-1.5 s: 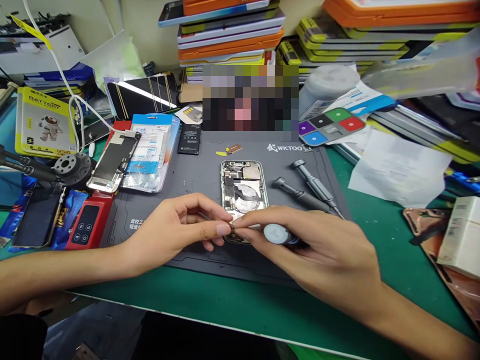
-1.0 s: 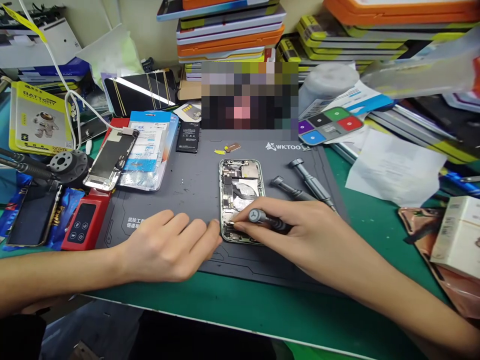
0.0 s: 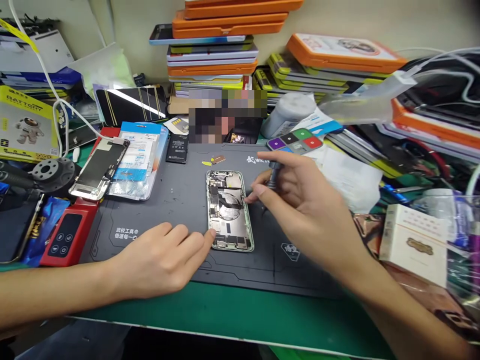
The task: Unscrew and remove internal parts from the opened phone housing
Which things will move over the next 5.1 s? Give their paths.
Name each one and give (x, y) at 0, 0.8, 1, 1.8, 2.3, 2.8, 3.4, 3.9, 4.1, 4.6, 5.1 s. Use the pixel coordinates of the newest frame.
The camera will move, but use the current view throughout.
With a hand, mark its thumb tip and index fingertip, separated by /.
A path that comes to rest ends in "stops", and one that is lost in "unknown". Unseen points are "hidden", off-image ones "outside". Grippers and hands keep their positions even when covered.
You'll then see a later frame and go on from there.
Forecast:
gray precision screwdriver: (272, 180) (189, 208) (187, 204) (194, 201) (253, 199) (234, 212) stops
left hand: (193, 248)/(213, 233) (210, 256)/(205, 236) (208, 254)/(205, 237) (205, 252)/(209, 233) (208, 253)/(211, 234) (210, 257)/(208, 236) (206, 251)/(205, 240) (205, 252)/(209, 236) (205, 251)/(210, 235) (205, 252)/(208, 237) (204, 253)/(206, 239)
right hand: (259, 187)/(258, 153) (216, 224)/(188, 225) (213, 220)/(185, 221) (218, 214)/(194, 215) (263, 185)/(255, 164) (225, 215)/(235, 180) (224, 216)/(234, 181) (227, 210)/(236, 179) (227, 211)/(236, 181) (229, 212)/(236, 181) (230, 215)/(235, 184)

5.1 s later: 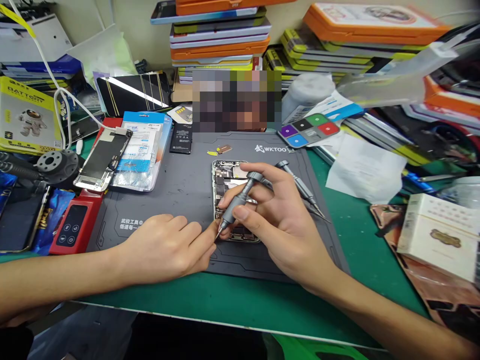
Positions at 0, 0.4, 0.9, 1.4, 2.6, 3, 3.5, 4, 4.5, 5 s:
gray precision screwdriver: (239, 202) (238, 202) (238, 202) (273, 189) (248, 212) (245, 213) (243, 216) (239, 215) (244, 213) (247, 212)
left hand: (209, 242)/(211, 229) (211, 245)/(211, 228) (212, 243)/(213, 228) (211, 243)/(217, 223) (214, 245)/(219, 222) (212, 246)/(219, 223) (211, 246)/(219, 222) (209, 245)/(214, 226) (210, 248)/(216, 223) (208, 245)/(214, 226)
right hand: (236, 204)/(242, 171) (236, 203)/(240, 170) (235, 203)/(240, 170) (260, 198)/(285, 152) (238, 222)/(251, 190) (257, 216)/(256, 192) (257, 223)/(244, 197) (241, 220)/(225, 212) (237, 216)/(226, 204) (240, 215)/(234, 196)

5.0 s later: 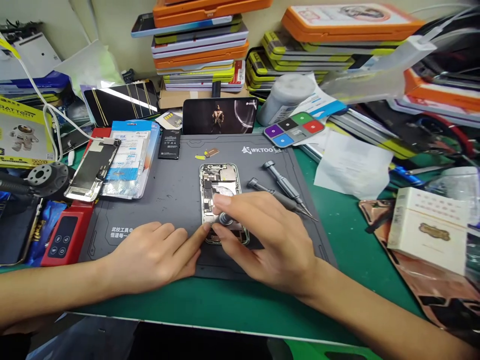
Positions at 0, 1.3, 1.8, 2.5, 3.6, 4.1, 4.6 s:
gray precision screwdriver: (225, 219) (219, 222) (226, 217) (230, 223) (264, 203) (232, 212) (231, 212)
right hand: (222, 221)/(208, 205) (227, 227)/(206, 204) (232, 224)/(212, 198) (241, 230)/(224, 210) (250, 217)/(270, 165) (235, 220)/(234, 176) (231, 222)/(235, 179)

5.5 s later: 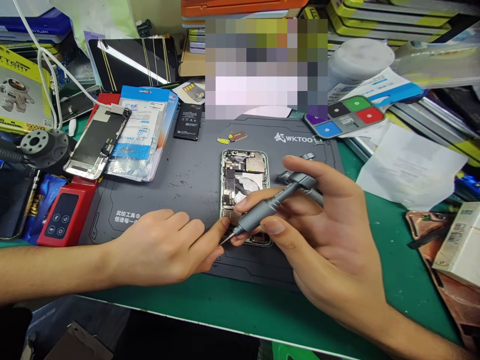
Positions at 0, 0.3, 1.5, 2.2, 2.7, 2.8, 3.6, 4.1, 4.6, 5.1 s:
gray precision screwdriver: (269, 207) (314, 191) (262, 216) (257, 217) (259, 217) (260, 218) (339, 179) (318, 177) (317, 176) (336, 173)
left hand: (218, 248)/(224, 223) (217, 251)/(227, 223) (219, 259)/(229, 231) (214, 251)/(228, 228) (215, 247)/(222, 228) (214, 247)/(226, 227) (208, 238)/(227, 222) (212, 240)/(225, 219) (213, 246)/(228, 225) (212, 265)/(227, 243)
right hand: (263, 219)/(289, 165) (297, 208)/(376, 145) (256, 234)/(282, 203) (257, 227)/(271, 194) (250, 230)/(281, 194) (255, 229)/(286, 196) (306, 197)/(416, 122) (310, 190)/(370, 124) (318, 180)/(357, 122) (333, 180)/(368, 121)

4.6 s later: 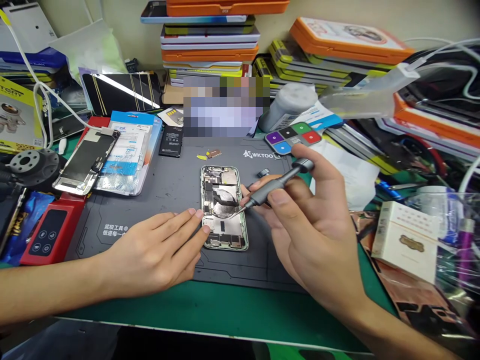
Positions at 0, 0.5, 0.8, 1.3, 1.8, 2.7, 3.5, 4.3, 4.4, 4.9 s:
gray precision screwdriver: (271, 188) (283, 185) (307, 180) (260, 203) (240, 214) (232, 215) (230, 221) (242, 232) (263, 226) (245, 213)
left hand: (198, 253)/(209, 232) (197, 271)/(209, 249) (198, 272)/(211, 250) (198, 266)/(208, 248) (196, 249)/(205, 231) (196, 251)/(205, 231) (197, 250)/(204, 230) (195, 242)/(197, 234) (193, 241)/(190, 240) (198, 244)/(193, 239)
right hand: (271, 191)/(292, 148) (281, 191)/(299, 148) (285, 195)/(344, 140) (244, 218)/(293, 173) (229, 230)/(255, 195) (232, 229)/(237, 196) (243, 235)/(239, 206) (230, 246)/(263, 210) (239, 235)/(284, 203) (235, 229)/(259, 194)

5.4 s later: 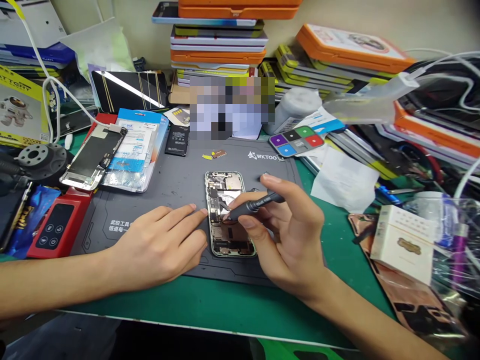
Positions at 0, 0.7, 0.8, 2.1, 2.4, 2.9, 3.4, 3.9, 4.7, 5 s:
gray precision screwdriver: (253, 205) (252, 212) (253, 211) (296, 198) (294, 200) (246, 215) (234, 225) (245, 222) (288, 223) (259, 226)
small silver metal bracket: hidden hidden hidden (225, 220) (213, 210) (181, 190) stops
left hand: (203, 242)/(197, 237) (203, 239)/(199, 234) (202, 238)/(200, 234) (217, 224)/(210, 226) (203, 209)/(197, 209) (175, 179)/(171, 182) (170, 180)/(173, 181) (186, 181)/(188, 180) (209, 224)/(205, 227) (212, 236)/(189, 248)
right hand: (242, 222)/(265, 180) (247, 231)/(268, 193) (243, 230)/(272, 190) (276, 210)/(329, 157) (262, 215)/(323, 162) (235, 227)/(255, 192) (237, 234)/(239, 211) (245, 236)/(260, 206) (251, 232)/(334, 192) (239, 236)/(271, 200)

